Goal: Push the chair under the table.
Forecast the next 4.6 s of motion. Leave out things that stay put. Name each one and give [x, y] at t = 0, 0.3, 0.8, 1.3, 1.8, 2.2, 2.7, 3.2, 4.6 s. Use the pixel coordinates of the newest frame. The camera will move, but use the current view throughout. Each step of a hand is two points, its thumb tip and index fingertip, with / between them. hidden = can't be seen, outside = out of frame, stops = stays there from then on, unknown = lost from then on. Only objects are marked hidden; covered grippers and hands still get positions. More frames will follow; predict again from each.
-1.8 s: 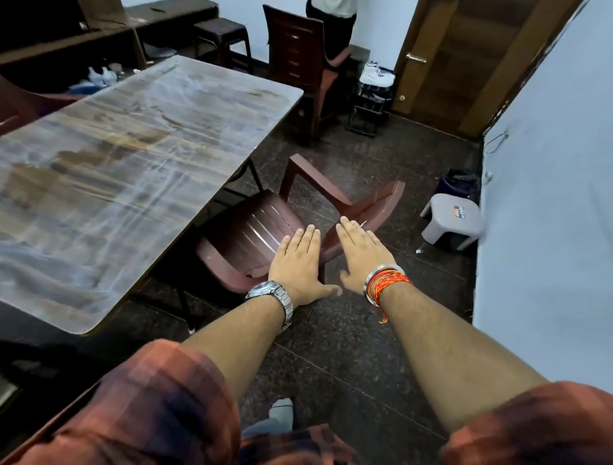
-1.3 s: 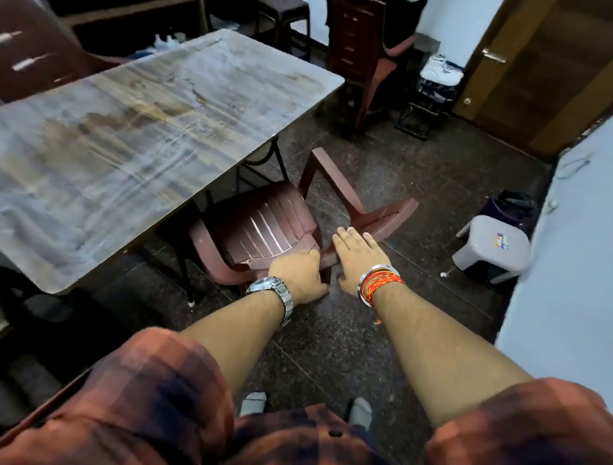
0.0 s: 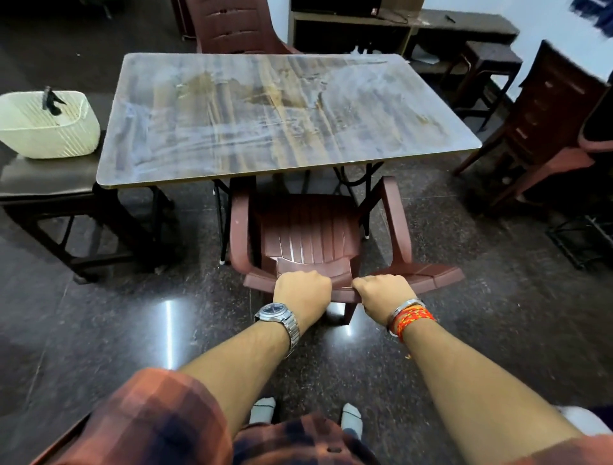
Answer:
maroon plastic armchair with sticker: [316, 251] [380, 246] [408, 226] [418, 228] outside stops
left hand: [314, 288]/[314, 289] [342, 282]/[340, 279] [367, 261]/[363, 260] [376, 267]/[368, 262] [423, 182]/[404, 152] [469, 134]/[456, 103] [515, 99]/[503, 73] [499, 61]/[486, 42] outside
right hand: [363, 290]/[358, 286] [385, 276]/[381, 274] [404, 250]/[400, 249] [402, 264]/[402, 252] [435, 177]/[436, 152] [489, 132]/[503, 105] [537, 98]/[546, 74] [515, 64]/[519, 44] outside

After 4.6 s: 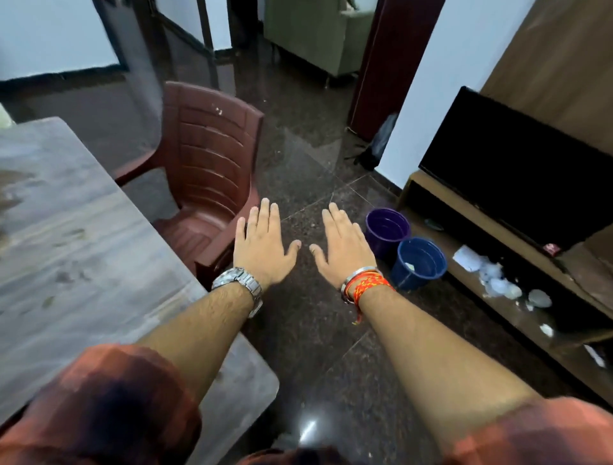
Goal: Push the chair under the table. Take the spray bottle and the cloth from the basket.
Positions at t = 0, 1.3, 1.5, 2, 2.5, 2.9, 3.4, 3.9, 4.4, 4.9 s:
maroon plastic armchair: [201, 197] [201, 197] [203, 201] [207, 208] [210, 213] [193, 222] [185, 230] [127, 164] stops
left hand: [296, 241]/[270, 204] [256, 105]/[224, 97] [242, 108]/[220, 111] [249, 121]/[241, 118] [261, 133]/[258, 137] [247, 143]/[245, 146] [240, 153]/[236, 155] [223, 114]/[204, 130] [144, 84]/[115, 81] [82, 73]/[48, 72]
right hand: [315, 245]/[326, 210] [255, 103]/[234, 86] [232, 102]/[209, 92] [235, 113]/[231, 118] [250, 127]/[247, 133] [235, 135]/[232, 141] [227, 143]/[223, 146] [208, 119]/[190, 126] [138, 84]/[115, 75] [84, 75]/[61, 67]

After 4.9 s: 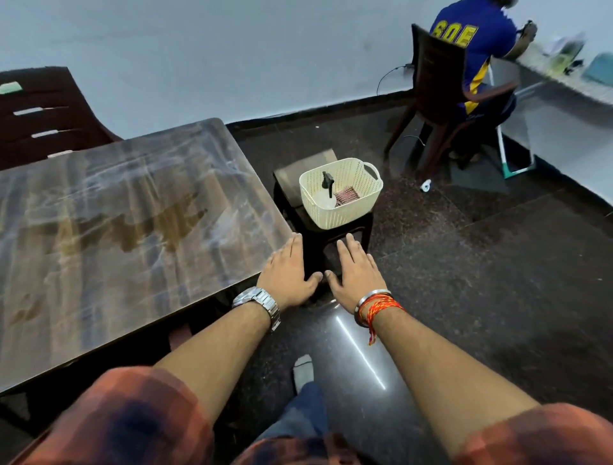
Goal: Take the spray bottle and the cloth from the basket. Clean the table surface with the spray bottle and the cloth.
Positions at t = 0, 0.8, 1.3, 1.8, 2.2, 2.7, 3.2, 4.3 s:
white spray bottle with black nozzle: [327, 194] [327, 194] [327, 194] [327, 186] [326, 191] [330, 193] [324, 191] [211, 245]
red checkered cloth: [347, 196] [347, 196] [347, 196] [347, 196] [347, 196] [344, 201] [341, 207] [249, 190]
left hand: [320, 270]/[297, 230] [333, 189]/[312, 168] [341, 191]/[322, 180] [313, 174]/[311, 179] [329, 189]/[317, 185] [339, 180]/[314, 182] [322, 174]/[308, 174] [192, 189]/[199, 205]
right hand: [329, 271]/[341, 239] [334, 182]/[337, 166] [323, 174]/[329, 176] [328, 173]/[336, 178] [330, 179]/[334, 184] unknown

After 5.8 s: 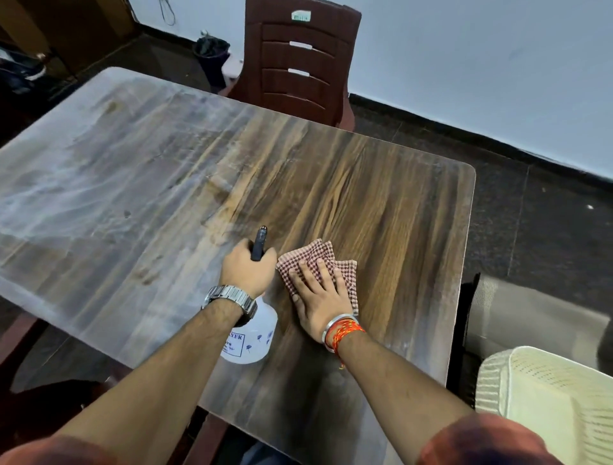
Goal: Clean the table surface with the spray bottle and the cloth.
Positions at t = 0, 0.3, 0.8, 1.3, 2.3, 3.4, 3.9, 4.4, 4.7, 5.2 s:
white spray bottle with black nozzle: [249, 321] [238, 274] [274, 196] [284, 187] [256, 252] [123, 459] [53, 435] [101, 440] [152, 446] [186, 460]
red checkered cloth: [318, 273] [297, 229] [320, 161] [438, 169] [332, 265] [352, 419] [174, 339] [265, 387] [318, 404] [413, 417]
left hand: [268, 251]/[260, 261] [256, 212]/[250, 220] [295, 146]/[287, 155] [291, 138]/[286, 147] [267, 200]/[264, 198] [171, 371]/[167, 383] [106, 351]/[102, 358] [160, 361]/[150, 370] [209, 367]/[199, 374] [238, 377]/[229, 380]
right hand: [296, 296]/[294, 273] [275, 245]/[275, 226] [299, 173]/[301, 160] [412, 161]/[427, 153] [312, 283]/[315, 257] [325, 404]/[351, 379] [154, 362]/[158, 329] [239, 385]/[259, 354] [295, 409]/[307, 375] [385, 404]/[404, 378]

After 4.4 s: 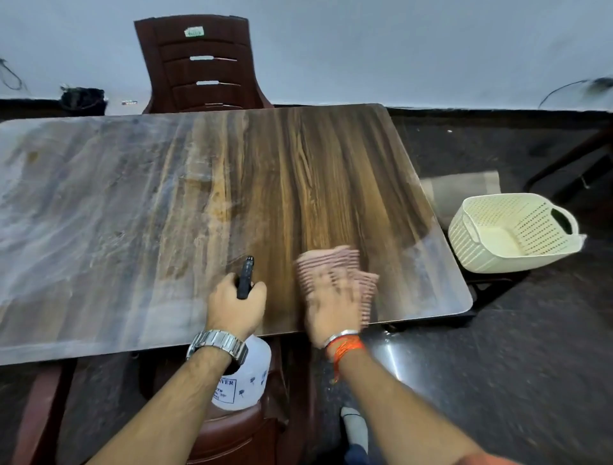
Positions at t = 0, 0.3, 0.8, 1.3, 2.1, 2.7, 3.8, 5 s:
white spray bottle with black nozzle: [239, 364] [287, 340] [320, 328] [265, 392] [56, 458] outside outside outside
red checkered cloth: [335, 281] [375, 272] [433, 250] [406, 292] [252, 305] [146, 288] outside outside
left hand: [255, 285]/[250, 296] [298, 266]/[292, 276] [326, 255]/[318, 265] [272, 302]/[266, 318] [93, 345]/[78, 367] outside outside outside
right hand: [311, 298]/[314, 271] [361, 290]/[356, 266] [415, 256]/[416, 237] [380, 299]/[384, 275] [225, 320]/[229, 290] [116, 300]/[130, 273] outside outside

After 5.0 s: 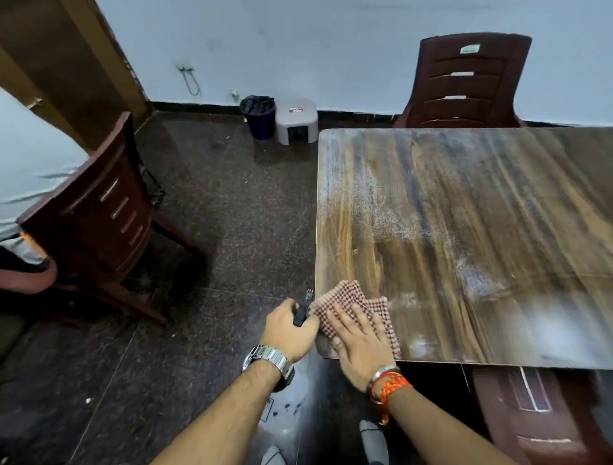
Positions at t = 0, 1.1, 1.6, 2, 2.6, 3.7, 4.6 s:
white spray bottle with black nozzle: [285, 388] [283, 231] [268, 174] [278, 149] [315, 114] [363, 94] [391, 93]
red checkered cloth: [354, 316] [345, 227] [339, 189] [336, 157] [403, 174] [375, 169] [341, 131]
left hand: [312, 316]/[298, 322] [317, 194]/[305, 197] [304, 152]/[295, 151] [313, 131]/[306, 131] [353, 109]/[345, 103] [395, 101]/[393, 101] [401, 104]/[404, 103]
right hand: [336, 338]/[329, 309] [318, 240]/[326, 219] [319, 188]/[333, 176] [316, 159]/[329, 145] [394, 161]/[412, 163] [382, 157]/[396, 167] [352, 128]/[357, 135]

